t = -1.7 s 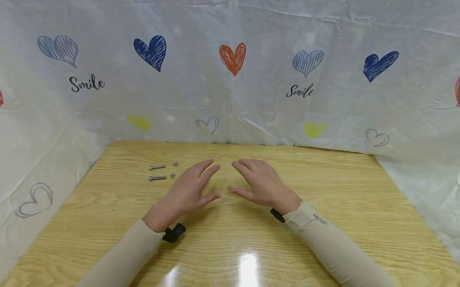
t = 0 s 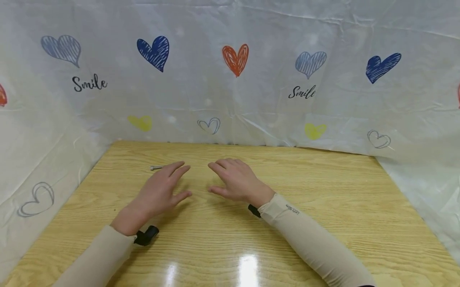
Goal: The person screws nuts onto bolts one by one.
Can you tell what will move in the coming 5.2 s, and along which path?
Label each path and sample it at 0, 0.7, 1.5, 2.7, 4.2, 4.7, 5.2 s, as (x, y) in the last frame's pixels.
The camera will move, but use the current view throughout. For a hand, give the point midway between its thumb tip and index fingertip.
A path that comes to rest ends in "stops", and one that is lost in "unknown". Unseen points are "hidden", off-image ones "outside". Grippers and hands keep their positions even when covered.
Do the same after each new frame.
left hand: (178, 179) (166, 177) (157, 177) (149, 176) (144, 179) stops
right hand: (197, 176) (187, 175) (177, 175) (163, 175) (160, 180) (167, 178) (170, 177)

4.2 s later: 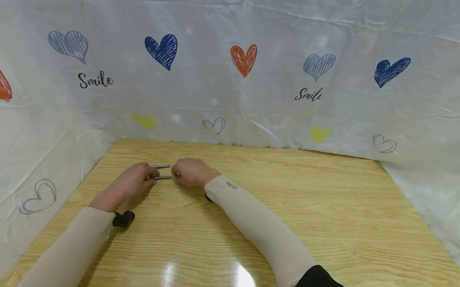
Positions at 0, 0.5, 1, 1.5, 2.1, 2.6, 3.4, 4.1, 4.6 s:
silver metal bolt: (162, 178) (161, 180) (164, 178) (166, 176) (172, 173) (181, 171) (196, 169) (213, 170) (226, 169)
small silver hex nut: (177, 175) hidden hidden hidden (188, 167) (196, 165) (212, 163) (231, 165) (244, 165)
left hand: (147, 178) (147, 179) (149, 178) (152, 176) (157, 172) (166, 172) (181, 170) (197, 169) (210, 169)
right hand: (164, 179) (170, 178) (174, 176) (171, 172) (175, 167) (183, 166) (198, 163) (217, 164) (229, 164)

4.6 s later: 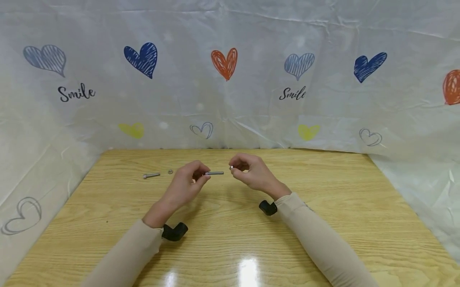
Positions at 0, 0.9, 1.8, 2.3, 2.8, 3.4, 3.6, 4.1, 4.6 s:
silver metal bolt: (214, 173) (227, 170) (231, 170) stops
small silver hex nut: (231, 168) (241, 169) stops
left hand: (198, 174) (210, 171) (215, 170) stops
right hand: (217, 168) (227, 168) stops

